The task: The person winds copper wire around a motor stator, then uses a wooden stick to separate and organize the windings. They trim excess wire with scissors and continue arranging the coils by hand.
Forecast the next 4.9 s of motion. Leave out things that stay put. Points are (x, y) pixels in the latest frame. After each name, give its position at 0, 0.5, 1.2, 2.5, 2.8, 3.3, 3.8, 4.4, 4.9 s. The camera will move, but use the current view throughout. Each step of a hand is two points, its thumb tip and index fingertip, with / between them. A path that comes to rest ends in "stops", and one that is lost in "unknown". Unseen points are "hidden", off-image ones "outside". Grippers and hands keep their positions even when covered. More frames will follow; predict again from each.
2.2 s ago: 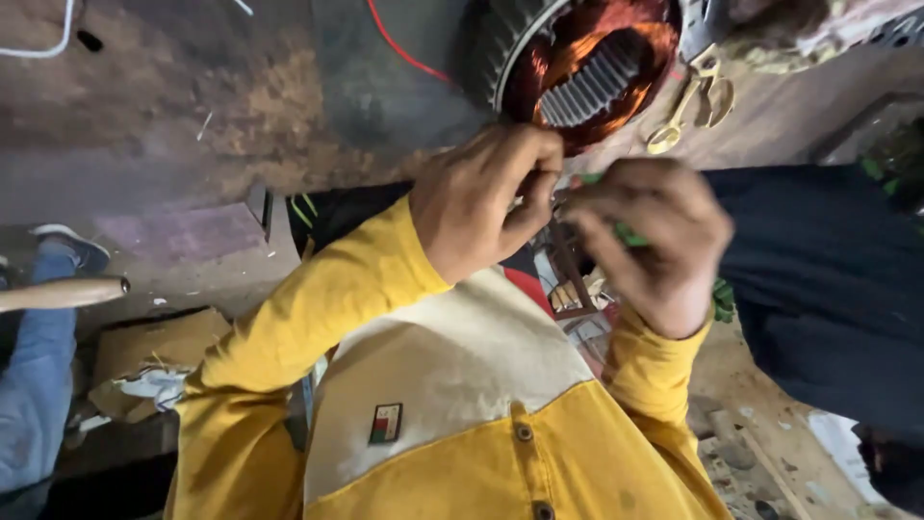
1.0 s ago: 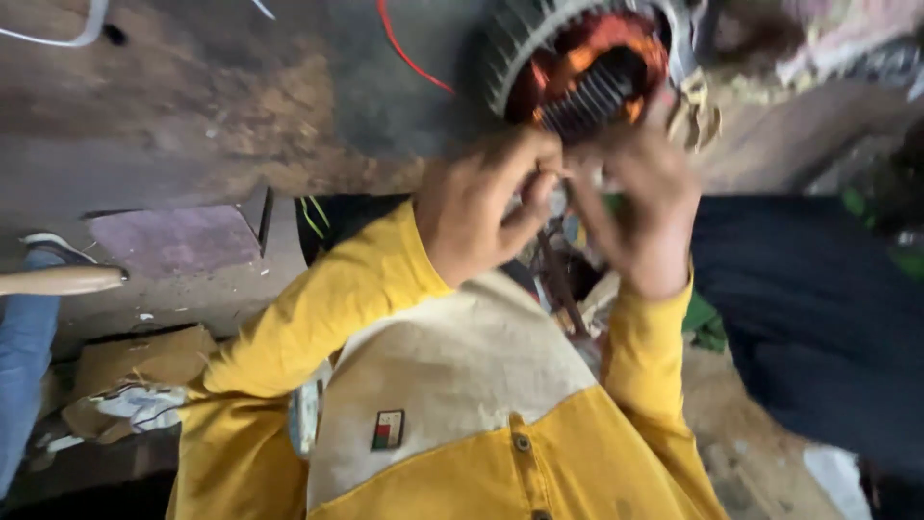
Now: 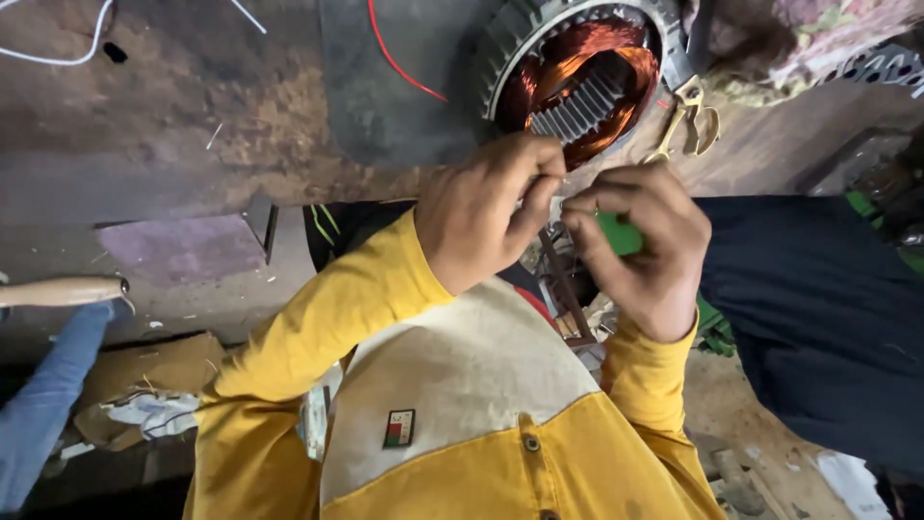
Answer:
brass-handled scissors: (690, 108) (690, 108) (690, 108) (690, 108) (686, 95) (670, 173) (611, 251) (581, 183) hidden
red and yellow patterned cloth: (801, 43) (801, 43) (801, 43) (801, 43) (801, 43) (716, 111) (710, 130) stops
thin copper wire end: (563, 188) (564, 156) (552, 166) (575, 184) (577, 174) (602, 173) (591, 181) hidden hidden
left hand: (551, 186)/(550, 160) (543, 180)/(546, 157) (541, 170)/(541, 151) (545, 178)/(543, 153) (539, 165)/(542, 143) (554, 174)/(548, 156) (550, 178)/(549, 157) (550, 189)/(552, 153) (525, 192)/(548, 166)
right hand: (580, 215)/(588, 198) (572, 172)/(582, 163) (560, 175)/(568, 162) (689, 140)/(693, 118) (667, 128)/(712, 80) (632, 205)/(678, 185) (572, 312)/(621, 236) (535, 243)/(602, 168) unknown

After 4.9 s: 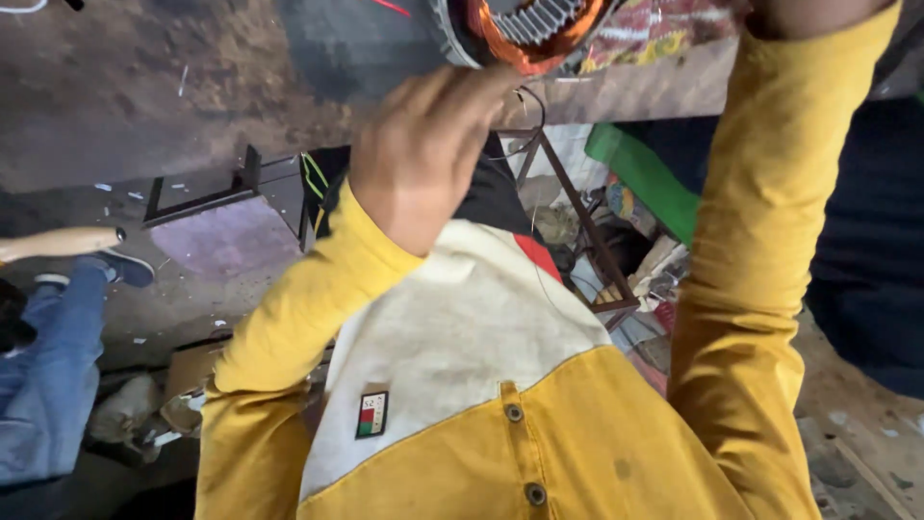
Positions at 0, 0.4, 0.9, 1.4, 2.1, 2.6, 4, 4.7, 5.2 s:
black lead wire with cream sleeve: hidden (488, 140) (508, 137) (526, 126) (542, 124) (559, 153) (454, 136) stops
black lead wire with cream sleeve: (517, 133) (517, 133) (517, 133) (517, 133) (517, 133) (517, 133) (517, 133) (539, 184) (618, 196)
left hand: (492, 109)/(507, 69) (487, 105)/(520, 71) (490, 98)/(505, 69) (488, 135)/(519, 111) (505, 139)/(528, 114) (507, 135)/(530, 108) (418, 159)/(414, 135) (493, 164)/(506, 141) (426, 222)/(437, 198)

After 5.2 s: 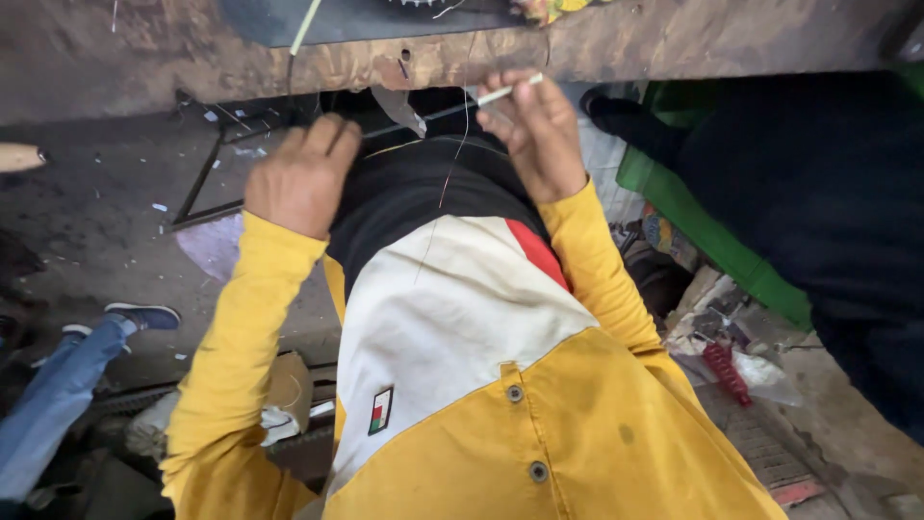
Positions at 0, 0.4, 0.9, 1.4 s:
black lead wire with cream sleeve: (508, 90) (511, 133) (540, 126) (555, 163)
left hand: (337, 159)/(348, 131) (422, 139)/(458, 92) (480, 109)/(477, 103) (461, 131)/(475, 118)
right hand: (511, 70)/(493, 59) (510, 140)/(487, 133) (548, 152)/(536, 137) (540, 171)/(553, 157)

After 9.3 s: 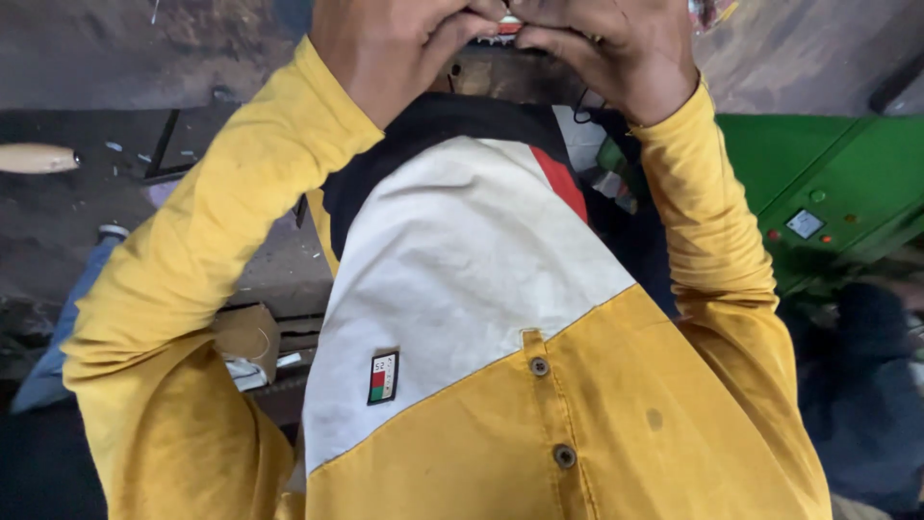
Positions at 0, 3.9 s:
black lead wire with cream sleeve: (510, 20) outside
left hand: (479, 28)/(480, 18) outside

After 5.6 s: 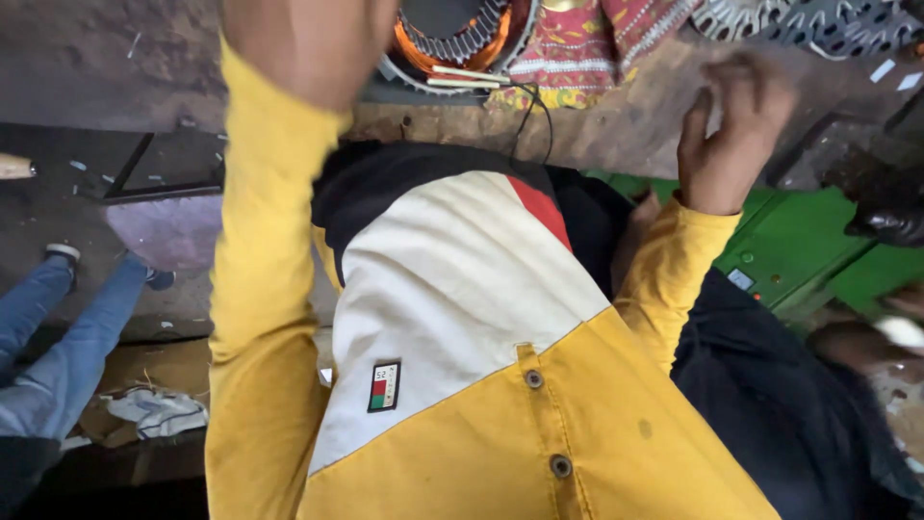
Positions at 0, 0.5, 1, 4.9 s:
right hand: (707, 97)/(710, 78) (555, 61)/(547, 58) (533, 144)/(529, 146) unknown

